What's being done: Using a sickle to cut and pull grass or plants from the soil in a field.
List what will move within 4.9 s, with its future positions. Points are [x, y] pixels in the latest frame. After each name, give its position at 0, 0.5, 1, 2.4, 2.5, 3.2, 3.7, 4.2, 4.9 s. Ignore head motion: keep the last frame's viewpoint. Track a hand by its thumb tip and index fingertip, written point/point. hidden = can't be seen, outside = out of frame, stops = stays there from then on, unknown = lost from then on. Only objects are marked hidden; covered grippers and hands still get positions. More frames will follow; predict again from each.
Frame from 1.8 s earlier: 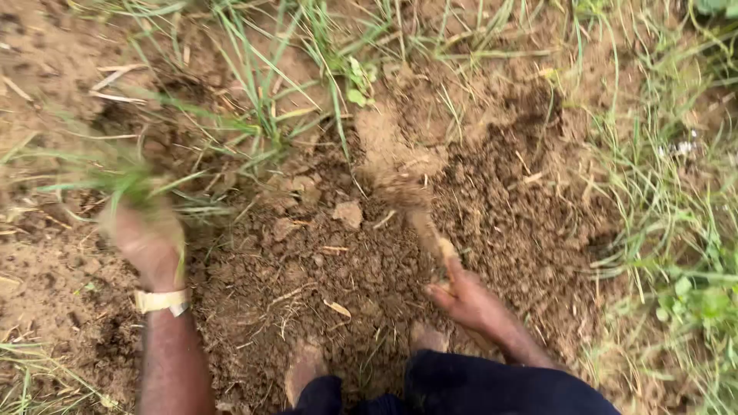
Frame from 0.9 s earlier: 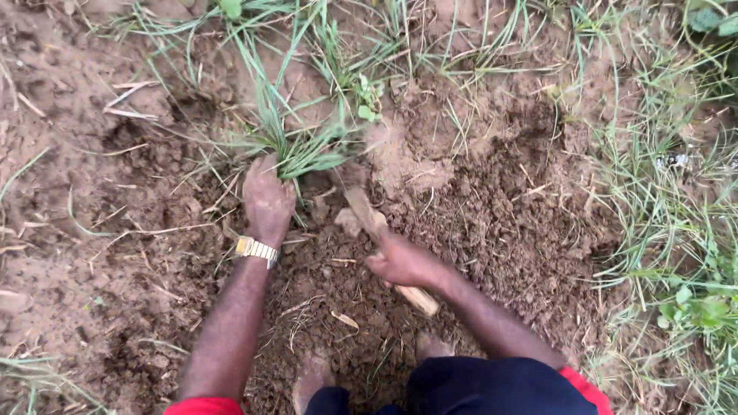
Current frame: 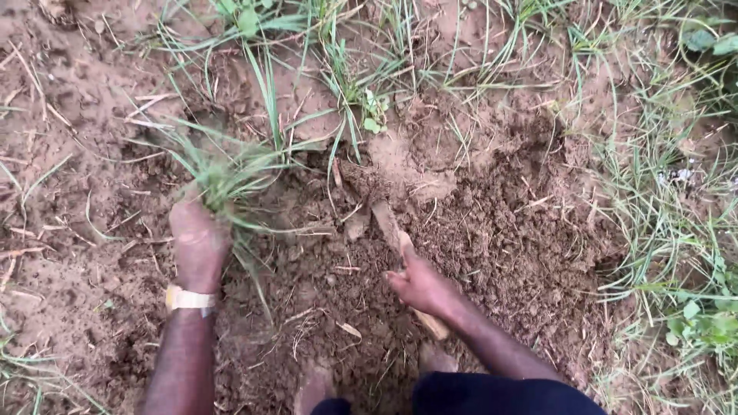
curved sickle with wooden handle: [386, 225] [346, 191] [396, 243] [444, 221] [448, 215] [391, 169] [422, 214] [392, 138] [394, 181]
thick bunch of green grass: [225, 179] [294, 151] [275, 215] [287, 80] [244, 94] [360, 101] [298, 116] [358, 65] [337, 83]
left hand: [228, 198]/[221, 175] [277, 170]/[276, 150] [290, 225]/[286, 215] [283, 121]/[278, 92] [250, 97]/[252, 80] [346, 130]/[343, 117] [295, 137]/[290, 122] [351, 94]/[339, 92] [317, 113]/[313, 97]
right hand: [390, 278]/[409, 243] [353, 232]/[359, 206] [403, 303]/[413, 264] [440, 279]/[457, 248] [441, 268]/[459, 238] [393, 212]/[405, 186] [420, 266]/[429, 244] [390, 187]/[399, 177] [405, 233]/[413, 204]

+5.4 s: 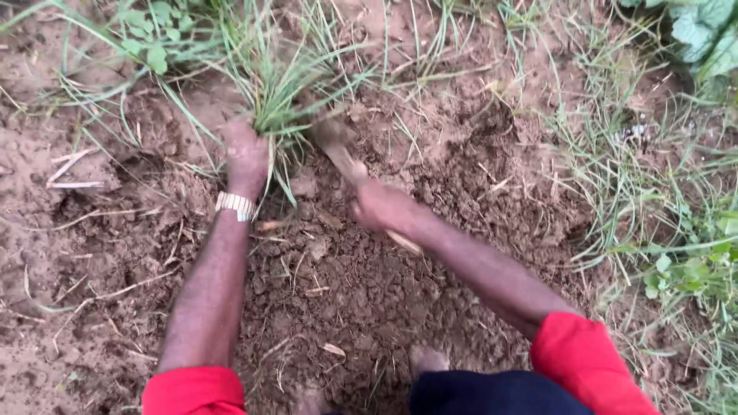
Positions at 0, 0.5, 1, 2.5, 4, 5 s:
curved sickle with wooden handle: [340, 157] [414, 172] [410, 179] [402, 139] [440, 203] [492, 191]
thick bunch of green grass: [277, 110] [266, 146] [359, 175] [374, 56] hidden hidden
left hand: [272, 138]/[265, 122] [261, 160]/[261, 140] [311, 165]/[329, 159] [355, 80]/[353, 80] [191, 245]/[185, 230] [349, 107]/[352, 104]
right hand: [361, 213]/[352, 192] [413, 218]/[430, 186] [408, 218]/[407, 197] [411, 186]/[412, 170] [430, 255]/[432, 245] [471, 250]/[472, 244]

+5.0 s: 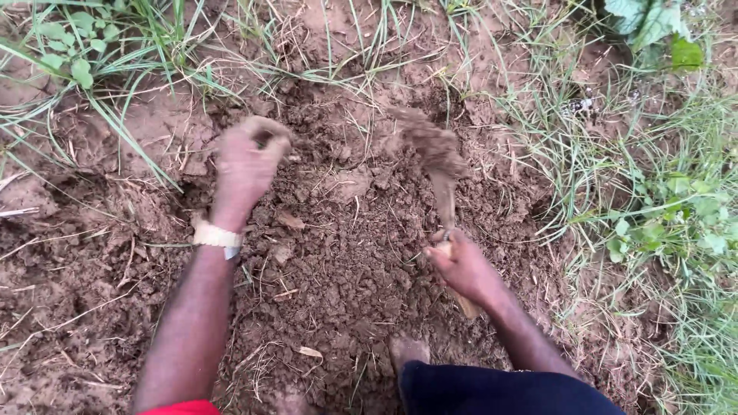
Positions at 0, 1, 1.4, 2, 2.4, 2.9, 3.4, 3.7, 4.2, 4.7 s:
curved sickle with wooden handle: [443, 193] [428, 207] [437, 192] [442, 186] [384, 141] [400, 196] [372, 142] [433, 196] [433, 172] [433, 163]
thin bunch of grass blades: hidden [330, 74] [330, 74] [330, 74] [330, 74] [326, 62] [336, 49] [336, 44] [364, 67] [371, 60]
left hand: [280, 129]/[284, 126] [364, 138]/[357, 142] [369, 132]/[361, 137] [292, 108]/[291, 103] [319, 88]/[320, 88] [318, 100]/[313, 92] [317, 87]/[317, 84] [297, 105]/[300, 102] [366, 91]/[367, 89] [350, 89]/[359, 82]
right hand: [428, 255]/[431, 248] [432, 255]/[445, 233] [433, 244]/[449, 216] [444, 239]/[461, 212] [384, 190]/[404, 163] [407, 245]/[417, 221] [381, 204]/[390, 183] [434, 249]/[447, 221] [427, 219]/[448, 197] [427, 214]/[444, 192]

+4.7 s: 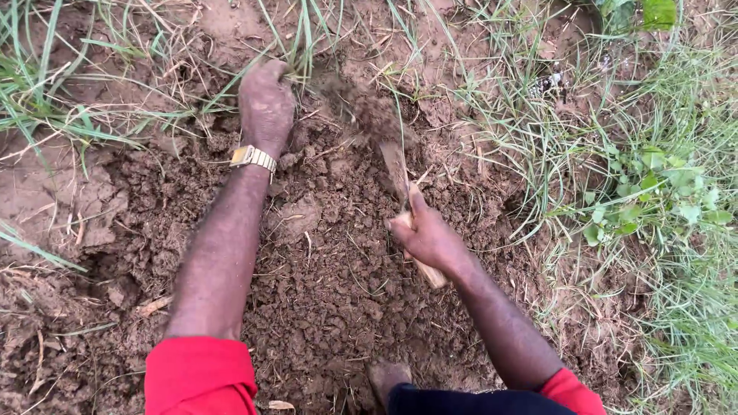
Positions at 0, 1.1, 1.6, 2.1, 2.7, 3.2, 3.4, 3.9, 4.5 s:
curved sickle with wooden handle: [393, 161] [407, 182] [396, 170] [402, 186] [380, 144] [405, 202] [363, 169] [284, 121] [315, 139]
thin bunch of grass blades: [271, 71] [237, 83] [305, 66] [201, 99] [287, 109] [101, 177] [127, 149] [168, 91] [136, 106]
left hand: [283, 82]/[291, 72] [258, 72]/[257, 71] [322, 87]/[308, 78] [220, 100]/[223, 89] [293, 114]/[292, 111] [168, 144]/[163, 148] [182, 123]/[182, 116] [209, 104]/[196, 91] [194, 99]/[173, 93]
right hand: [392, 224]/[411, 191] [402, 243]/[423, 209] [395, 226]/[419, 188] [401, 239]/[427, 201] [399, 199]/[403, 178] [413, 269]/[424, 227] [378, 234]/[388, 206] [319, 175]/[319, 136] [339, 202]/[343, 171]

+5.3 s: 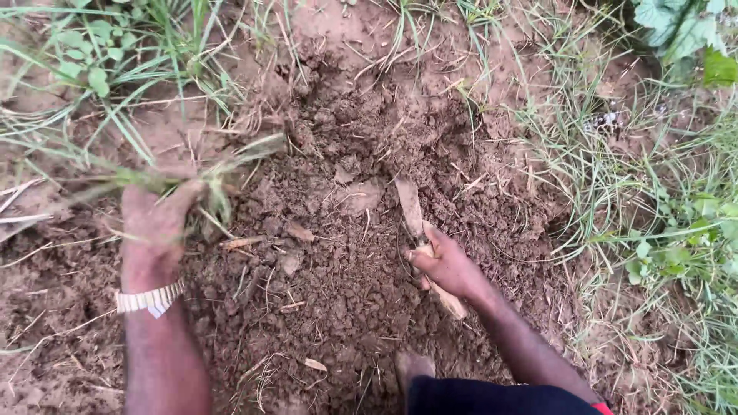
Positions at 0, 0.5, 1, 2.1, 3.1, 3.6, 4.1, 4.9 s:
curved sickle with wooden handle: [409, 204] [386, 219] [363, 225] [374, 251] [385, 258] [393, 260] [408, 256] [433, 228]
thin bunch of grass blades: [179, 179] outside hidden hidden hidden hidden hidden hidden
left hand: [192, 187]/[190, 182] [76, 332]/[78, 319] [181, 282]/[174, 246] [321, 247]/[327, 251] [322, 256]/[324, 251] [328, 261]/[323, 253] [327, 259]/[320, 254] [332, 226]/[320, 196]
right hand: [410, 257]/[431, 226] [392, 276]/[415, 238] [380, 288]/[394, 245] [415, 299]/[416, 267] [440, 305]/[447, 286] [450, 307]/[449, 275] [473, 314]/[478, 292] [455, 319]/[459, 286]

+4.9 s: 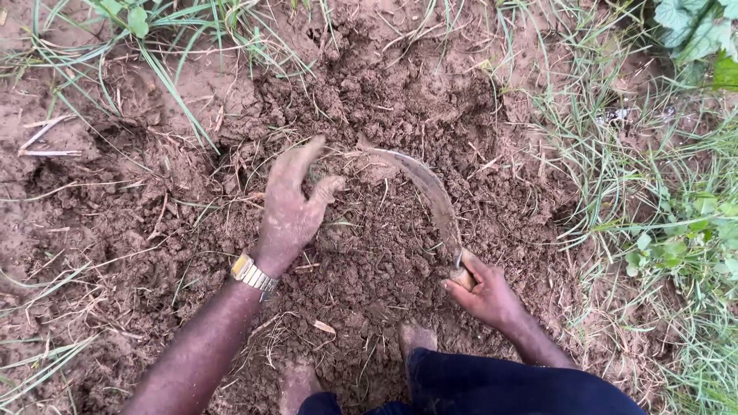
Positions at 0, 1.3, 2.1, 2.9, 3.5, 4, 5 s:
curved sickle with wooden handle: [436, 196] [383, 209] [382, 212] [382, 204] [425, 152] [390, 192] [384, 193]
left hand: [340, 176]/[329, 147] [328, 166]/[333, 165] [374, 202]/[376, 200] [393, 228]/[393, 227] [377, 254]/[382, 256] [376, 197]/[371, 181] [402, 218]/[400, 220]
right hand: [451, 284]/[457, 254] [405, 300]/[417, 275] [402, 296]/[412, 267] [402, 286]/[412, 252] [427, 251]/[440, 238] [404, 279]/[411, 248] [404, 286]/[410, 260]

